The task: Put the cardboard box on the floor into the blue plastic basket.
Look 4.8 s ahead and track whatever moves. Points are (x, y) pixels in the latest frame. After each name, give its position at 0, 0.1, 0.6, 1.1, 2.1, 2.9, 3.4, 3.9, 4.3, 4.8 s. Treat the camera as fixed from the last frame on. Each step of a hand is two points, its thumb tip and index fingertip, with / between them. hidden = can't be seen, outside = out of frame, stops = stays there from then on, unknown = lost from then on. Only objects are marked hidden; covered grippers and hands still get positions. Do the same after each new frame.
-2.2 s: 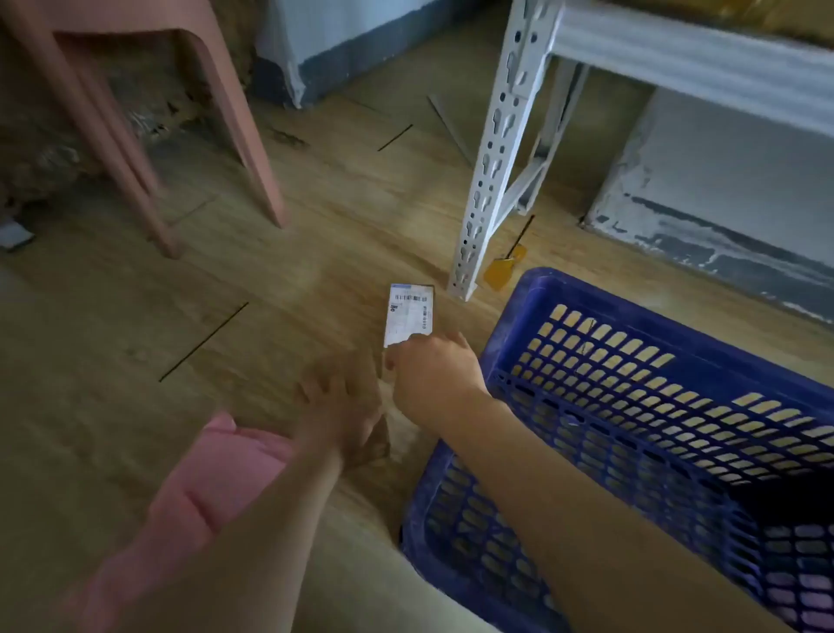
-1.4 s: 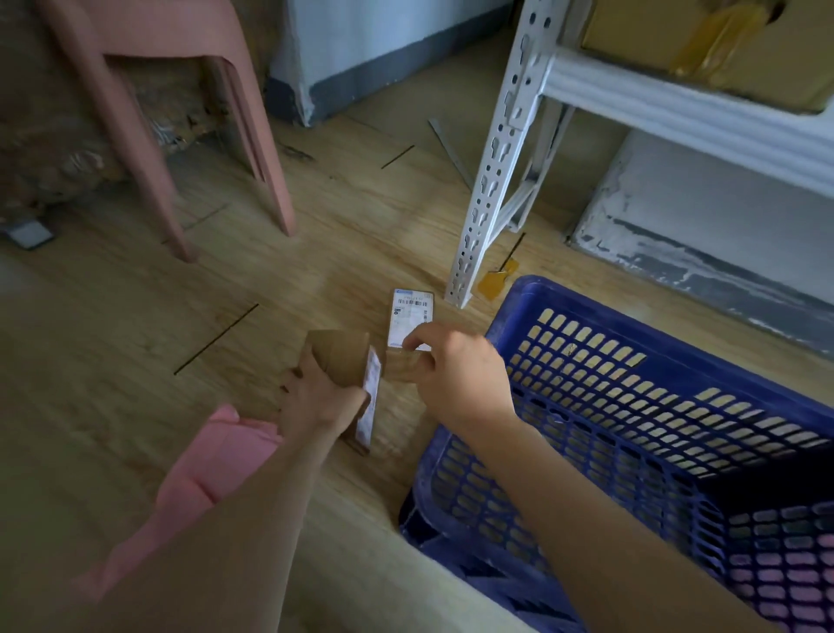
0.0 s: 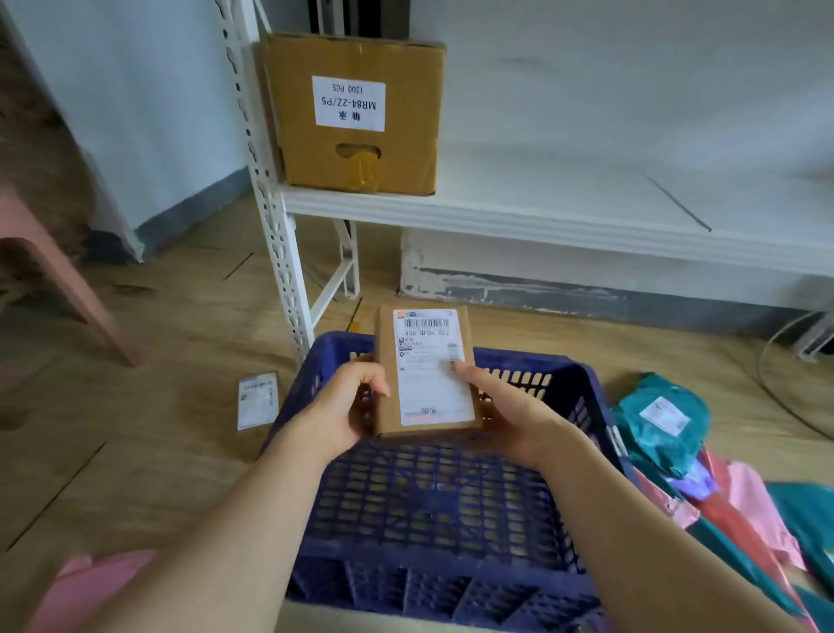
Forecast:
cardboard box with white label: (425, 371) (427, 371) (487, 429) (513, 445) stops
cardboard box with blue-marked white label: (258, 406) (258, 406) (258, 406) (258, 406) (258, 406) (258, 406) (258, 406) (254, 395) (239, 389) (232, 299)
left hand: (386, 395)/(402, 375) (397, 397)/(409, 382) (450, 416)/(432, 425) (484, 434)/(472, 422) (489, 458)/(474, 429) (321, 348)/(329, 317) (249, 395)/(243, 373) (280, 407)/(241, 384) (252, 405)/(211, 382) (235, 342)/(195, 289)
right hand: (450, 369)/(443, 385) (443, 382)/(439, 387) (491, 418)/(489, 447) (513, 444)/(515, 466) (514, 465)/(516, 474) (363, 347)/(354, 349) (261, 362)/(254, 356) (263, 369)/(264, 373) (260, 367)/(252, 358) (273, 324)/(251, 274)

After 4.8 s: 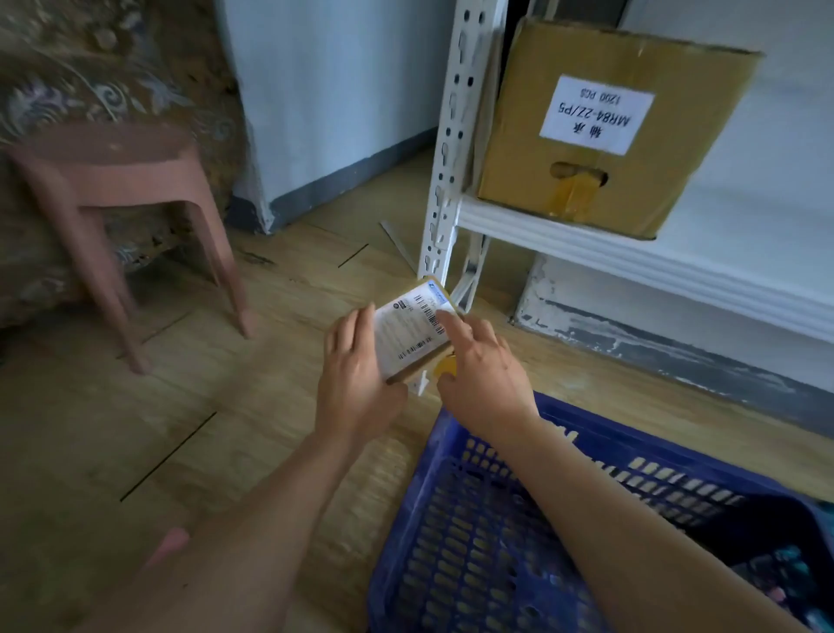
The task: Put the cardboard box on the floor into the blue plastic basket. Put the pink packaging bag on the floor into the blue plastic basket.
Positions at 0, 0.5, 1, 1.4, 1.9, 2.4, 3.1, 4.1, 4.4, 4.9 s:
cardboard box with blue-marked white label: (413, 330) (680, 419) (705, 561) (689, 630) outside outside outside stops
pink packaging bag with yellow-marked label: (169, 544) (169, 544) (169, 544) (169, 544) (169, 544) (169, 544) (169, 544) (169, 544) (169, 544) (196, 596)
left hand: (400, 377)/(369, 305) (638, 461)/(639, 359) (708, 604)/(699, 521) (680, 598)/(635, 525) (679, 614)/(654, 593) (647, 631)/(631, 595) (630, 592)/(617, 543) (298, 457)/(314, 433) (221, 543)/(220, 515) (242, 622)/(254, 533)
right hand: (453, 370)/(438, 304) (723, 452)/(747, 398) (743, 577)/(743, 563) outside outside outside (718, 615)/(694, 596) (341, 484)/(321, 470) (248, 540)/(239, 524) (290, 571)/(283, 565)

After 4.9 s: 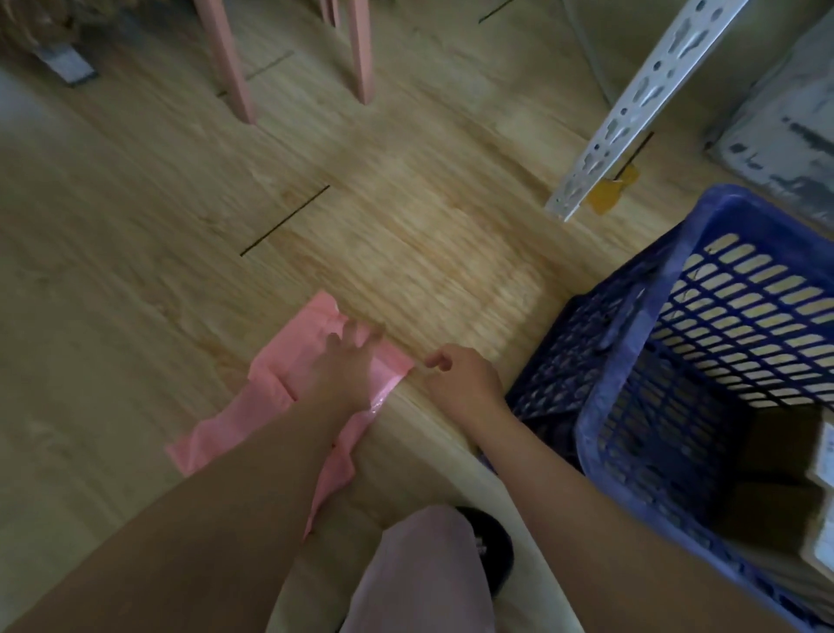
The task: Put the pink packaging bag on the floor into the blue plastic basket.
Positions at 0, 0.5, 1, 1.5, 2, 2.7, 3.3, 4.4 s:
pink packaging bag with yellow-marked label: (323, 362) (330, 361) (400, 280) (572, 154) outside (827, 417) (641, 371) (625, 370)
left hand: (367, 395)/(379, 321) (398, 375)/(400, 357) (396, 248)/(395, 273) (533, 194)/(522, 182) (778, 257)/outside (795, 376)/(769, 376) (634, 356)/(598, 350) (600, 392)/(635, 354)
right hand: (434, 369)/(422, 361) (438, 374)/(429, 358) (442, 316)/(430, 311) (613, 227)/(595, 239) outside outside (746, 410)/(725, 416) (652, 402)/(633, 388)

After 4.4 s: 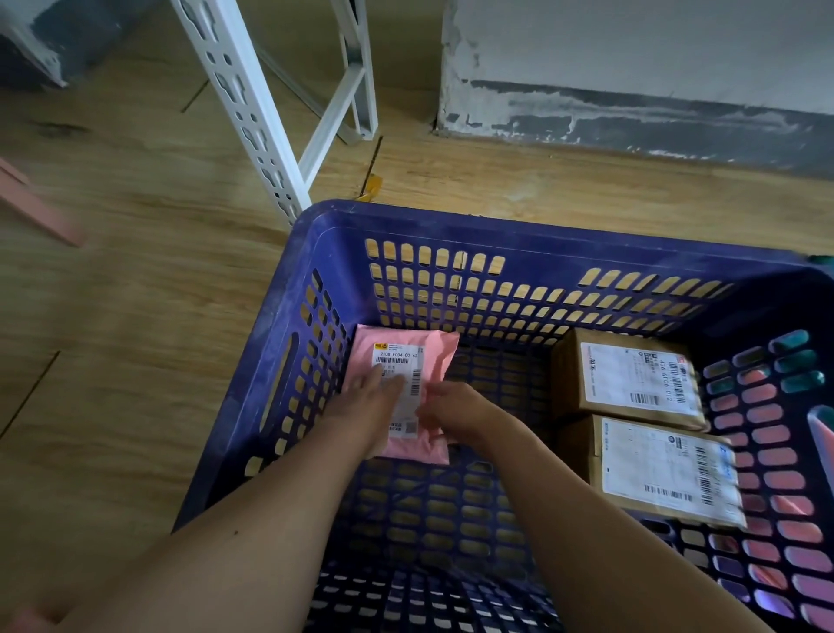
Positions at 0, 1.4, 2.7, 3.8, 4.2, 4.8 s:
pink packaging bag with white label: outside outside outside hidden hidden (485, 525)
left hand: (378, 428)/(403, 368) (62, 378)/(86, 337) outside/(101, 604) outside (371, 515)/(337, 330) (416, 357)/(424, 365)
right hand: (423, 413)/(413, 404) (160, 399)/(126, 384) (110, 615)/(88, 622) outside (524, 305)/(523, 308) (598, 321)/(589, 340)

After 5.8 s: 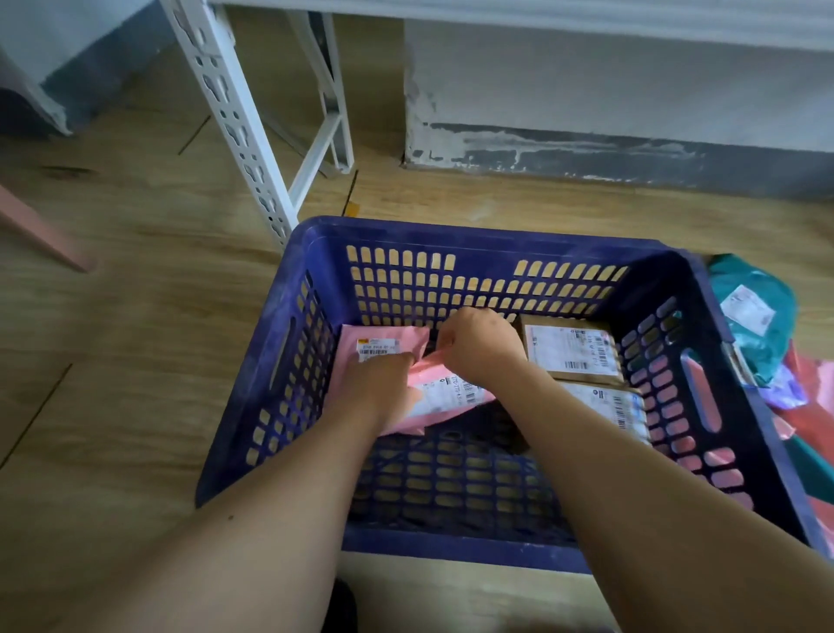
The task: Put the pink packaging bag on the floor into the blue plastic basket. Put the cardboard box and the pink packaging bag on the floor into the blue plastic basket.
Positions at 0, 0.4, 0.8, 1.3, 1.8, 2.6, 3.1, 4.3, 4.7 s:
pink packaging bag with white label: (437, 394) (446, 373) (467, 389) (463, 386) (464, 374) (496, 412) stops
left hand: (411, 377)/(415, 353) (389, 359)/(397, 362) (438, 372)/(441, 376) (418, 375)/(425, 373) (428, 395)/(422, 392) (511, 346)/(515, 353) outside outside/(778, 622) outside/(768, 604)
right hand: (442, 339)/(440, 344) (469, 355)/(477, 339) (476, 380)/(473, 345) (465, 432)/(449, 369) (471, 409)/(466, 351) (568, 366)/(559, 336) outside outside outside

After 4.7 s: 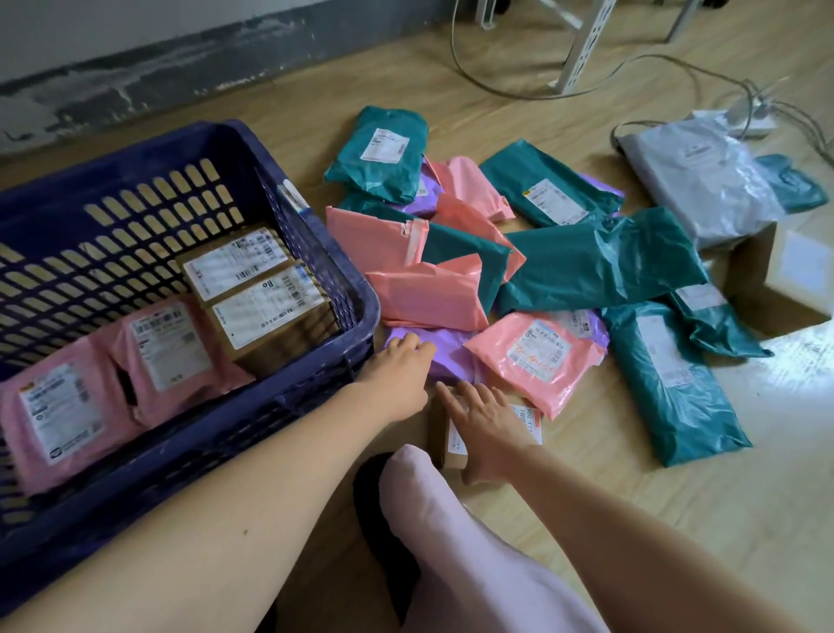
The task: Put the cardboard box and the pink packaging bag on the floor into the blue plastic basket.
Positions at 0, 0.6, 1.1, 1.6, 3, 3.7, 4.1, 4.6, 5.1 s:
brown cardboard box with barcode label: (487, 435) (500, 368) (381, 261) (165, 300) (284, 362) (280, 369) (271, 368) stops
left hand: (419, 381)/(425, 351) (438, 343)/(460, 275) (276, 232)/(293, 211) (57, 224)/(119, 262) (275, 382)/(258, 394) (273, 382)/(246, 387) (237, 379)/(235, 359) (181, 329)/(184, 316) (216, 226)/(227, 203)
right hand: (461, 471)/(438, 373) (475, 400)/(473, 259) (365, 310)/(297, 64) (158, 340)/(45, 157) (316, 314)/(309, 298) (296, 314)/(291, 302) (283, 296)/(274, 287) (230, 285)/(209, 273) (277, 184)/(262, 188)

